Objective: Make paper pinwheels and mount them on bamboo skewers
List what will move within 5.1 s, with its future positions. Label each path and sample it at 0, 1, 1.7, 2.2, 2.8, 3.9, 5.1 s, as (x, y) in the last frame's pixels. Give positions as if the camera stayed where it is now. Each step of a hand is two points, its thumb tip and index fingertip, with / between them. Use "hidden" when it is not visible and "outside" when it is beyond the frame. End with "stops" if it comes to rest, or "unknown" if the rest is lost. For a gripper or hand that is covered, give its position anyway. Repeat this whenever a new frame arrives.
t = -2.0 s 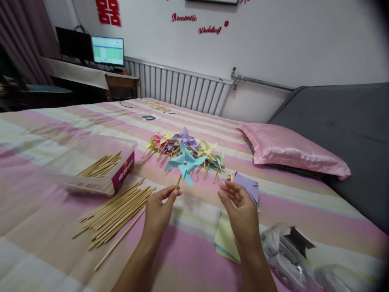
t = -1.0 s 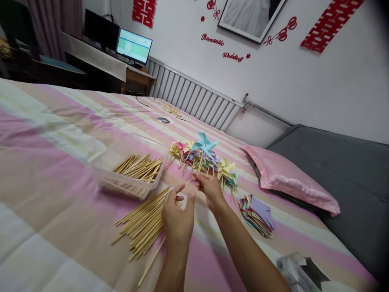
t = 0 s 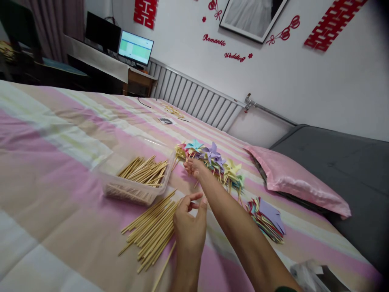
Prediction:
pale yellow paper square: (272, 264) (272, 264) (272, 264) (272, 264) (273, 262) (284, 255) (261, 231)

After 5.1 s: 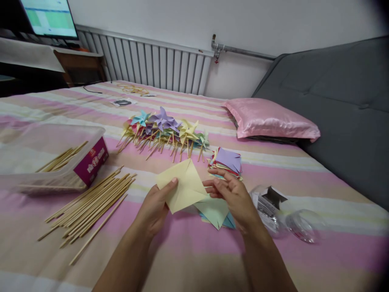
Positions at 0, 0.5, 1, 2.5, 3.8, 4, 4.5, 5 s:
pale yellow paper square: (182, 186) (184, 191) (185, 192) (192, 186) (191, 200) (191, 201) (187, 191) (192, 193)
left hand: (180, 179)/(182, 174) (183, 183)/(187, 178) (184, 184)/(189, 179) (170, 172)/(186, 179) (192, 196)/(196, 191) (196, 200)/(196, 191) (193, 191)/(188, 183) (195, 191)/(193, 186)
right hand: (213, 179)/(207, 173) (207, 206)/(195, 199) (207, 203)/(192, 202) (211, 188)/(207, 187) (199, 197)/(202, 201) (198, 197)/(201, 203) (196, 191)/(205, 170) (199, 189)/(200, 185)

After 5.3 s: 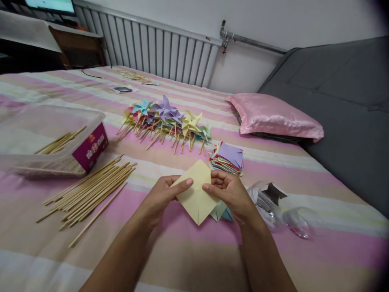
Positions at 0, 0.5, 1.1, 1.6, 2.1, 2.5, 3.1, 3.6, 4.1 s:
pale yellow paper square: (198, 191) (197, 192) (197, 197) (184, 183) (187, 184) stops
left hand: (193, 181)/(198, 186) (198, 194)/(197, 191) (199, 193)/(198, 194) (182, 178)/(185, 176) (191, 182)/(192, 182) stops
right hand: (204, 186)/(203, 179) (199, 188)/(200, 178) (206, 177)/(207, 171) (204, 199)/(194, 194) (196, 190)/(198, 193) (198, 184)/(201, 189) (197, 180)/(203, 185) (196, 182)/(200, 188) (196, 183)/(199, 189)

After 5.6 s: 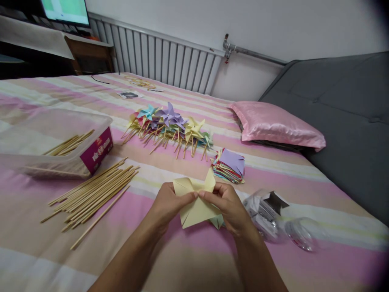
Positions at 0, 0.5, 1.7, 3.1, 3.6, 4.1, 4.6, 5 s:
pale yellow paper square: (197, 199) (180, 182) (189, 180) (195, 185) (199, 197) (200, 199) (197, 197) (187, 187)
left hand: (203, 195)/(202, 188) (181, 176)/(180, 173) (191, 181)/(192, 178) (198, 184)/(198, 181) (200, 191)/(199, 195) (203, 198)/(198, 200) (198, 194)/(195, 198) (188, 183)/(185, 188)
right hand: (199, 192)/(196, 192) (209, 189)/(206, 181) (198, 185)/(198, 190) (202, 183)/(210, 168) (205, 192)/(206, 171) (200, 195)/(206, 170) (203, 187)/(208, 168) (218, 181)/(220, 173)

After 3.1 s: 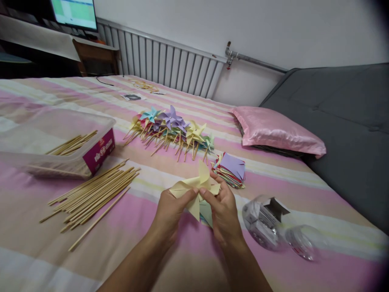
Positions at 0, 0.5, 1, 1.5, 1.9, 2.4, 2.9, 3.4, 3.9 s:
pale yellow paper square: (197, 189) (200, 201) (201, 203) (199, 201) (188, 190) (187, 188) (189, 184) stops
left hand: (200, 188)/(199, 185) (201, 195)/(201, 199) (205, 202)/(199, 204) (199, 198)/(196, 201) (190, 186)/(187, 191) (187, 184)/(186, 188) (191, 185)/(188, 192) (193, 186)/(192, 193) (193, 187)/(191, 192)
right hand: (203, 186)/(212, 172) (206, 196)/(208, 175) (202, 198)/(207, 173) (205, 191)/(210, 172) (220, 185)/(222, 177) (192, 204)/(188, 200) (196, 191)/(195, 194) stops

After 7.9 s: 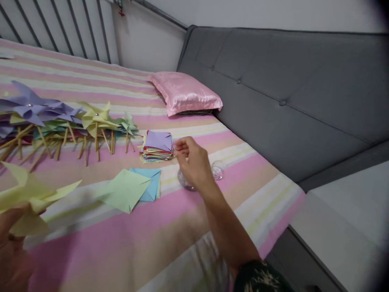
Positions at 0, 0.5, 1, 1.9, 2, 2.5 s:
pale yellow paper square: hidden hidden (9, 212) (3, 221) (3, 220) outside
right hand: (178, 152)/(175, 145) (226, 177)/(218, 172) (213, 184)/(215, 181) unknown

